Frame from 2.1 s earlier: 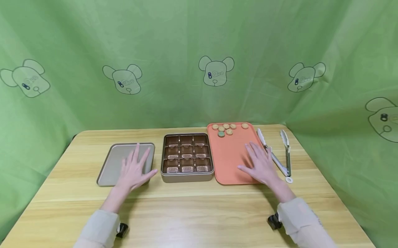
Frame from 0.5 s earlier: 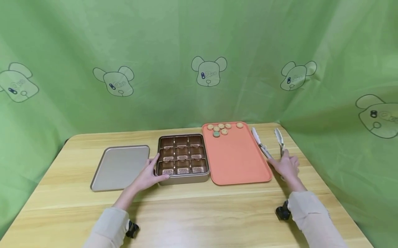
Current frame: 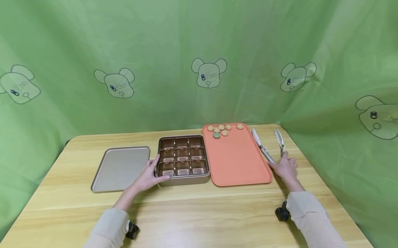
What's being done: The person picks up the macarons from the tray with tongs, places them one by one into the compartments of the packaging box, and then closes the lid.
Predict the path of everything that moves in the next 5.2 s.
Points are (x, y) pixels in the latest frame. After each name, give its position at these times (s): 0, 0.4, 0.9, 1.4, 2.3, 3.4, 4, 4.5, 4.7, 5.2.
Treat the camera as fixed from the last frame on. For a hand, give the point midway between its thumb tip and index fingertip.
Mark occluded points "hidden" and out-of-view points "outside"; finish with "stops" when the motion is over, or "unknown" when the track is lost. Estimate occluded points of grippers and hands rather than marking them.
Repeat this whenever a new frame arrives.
white-tipped metal tongs: (272, 150) (273, 150) (275, 150) (275, 144) (247, 147) (242, 144) (244, 148) (235, 157) (235, 160) (232, 167)
tan macaron: (225, 133) (225, 133) (225, 133) (225, 133) (225, 133) (225, 132) (221, 134) (207, 147) (204, 151) (201, 162)
right hand: (285, 157) (286, 162) (286, 156) (286, 150) (262, 151) (257, 149) (263, 153) (256, 162) (254, 164) (254, 170)

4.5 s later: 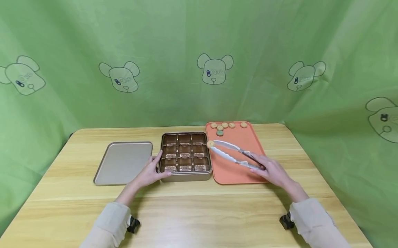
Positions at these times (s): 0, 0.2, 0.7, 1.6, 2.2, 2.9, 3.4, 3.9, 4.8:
white-tipped metal tongs: (238, 155) (238, 158) (235, 166) (238, 158) (250, 139) (249, 137) (245, 135) (249, 137) (240, 145)
tan macaron: (210, 144) (207, 148) (204, 159) (202, 166) stops
tan macaron: (232, 125) (232, 125) (232, 125) (232, 125) (232, 125) (232, 125) (231, 125) (234, 127) (216, 131)
right hand: (259, 161) (257, 163) (257, 170) (259, 161) (267, 146) (264, 144) (260, 141) (265, 144) (258, 152)

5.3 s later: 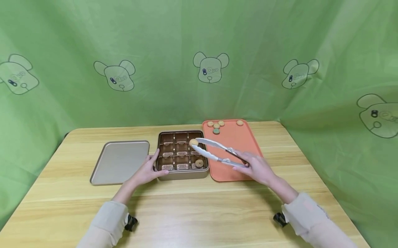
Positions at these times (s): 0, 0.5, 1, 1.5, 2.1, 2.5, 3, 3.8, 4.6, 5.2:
white-tipped metal tongs: (223, 153) (216, 163) (217, 161) (235, 145) (238, 144) (234, 141) (235, 142) (225, 147) (199, 161) (197, 162)
tan macaron: (193, 143) (186, 156) (181, 166) stops
green macaron: (216, 131) (216, 131) (216, 131) (216, 131) (216, 131) (216, 131) (216, 132) (199, 137) (171, 158) (165, 167)
right hand: (242, 158) (237, 166) (237, 164) (252, 151) (254, 148) (249, 145) (251, 146) (242, 150) (220, 163) (218, 163)

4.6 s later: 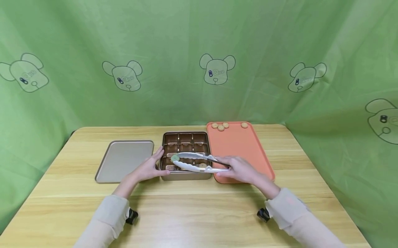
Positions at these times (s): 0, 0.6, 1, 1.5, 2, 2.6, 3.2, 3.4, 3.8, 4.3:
white-tipped metal tongs: (203, 163) (201, 163) (209, 158) (229, 146) (243, 146) (237, 140) (233, 137) (234, 137) (236, 143) (233, 147)
green macaron: (175, 158) (169, 168) stops
tan macaron: (221, 127) (221, 127) (221, 127) (221, 127) (221, 127) (221, 127) (219, 128) (219, 128) (217, 132) (205, 139)
right hand: (224, 165) (222, 165) (228, 162) (245, 151) (259, 151) (252, 145) (248, 143) (248, 143) (253, 148) (252, 151)

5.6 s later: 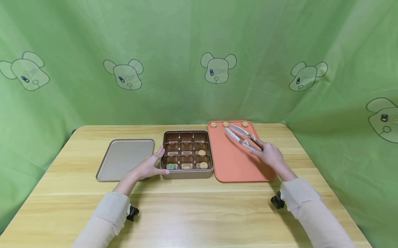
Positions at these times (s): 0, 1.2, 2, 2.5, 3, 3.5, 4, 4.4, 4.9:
white-tipped metal tongs: (246, 138) (238, 135) (231, 143) (218, 152) (218, 153) (232, 139) (238, 140) (237, 141) (233, 137)
tan macaron: (226, 124) (223, 125) (203, 131) (188, 145) (186, 153) stops
right hand: (262, 144) (254, 141) (249, 147) (238, 155) (237, 155) (248, 144) (253, 145) (253, 145) (249, 142)

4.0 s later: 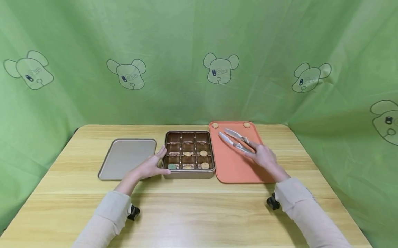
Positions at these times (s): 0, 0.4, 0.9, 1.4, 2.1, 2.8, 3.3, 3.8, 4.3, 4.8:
white-tipped metal tongs: (239, 141) (238, 142) (235, 138) (229, 135) (233, 137) (235, 138) (235, 140) (240, 142) (233, 143) (228, 146)
tan macaron: (215, 125) (215, 125) (215, 125) (215, 125) (218, 128) (219, 130) (219, 131) (221, 132) (210, 132) (205, 136)
right hand: (255, 146) (254, 146) (251, 143) (245, 140) (248, 143) (250, 144) (250, 146) (256, 149) (250, 150) (245, 151)

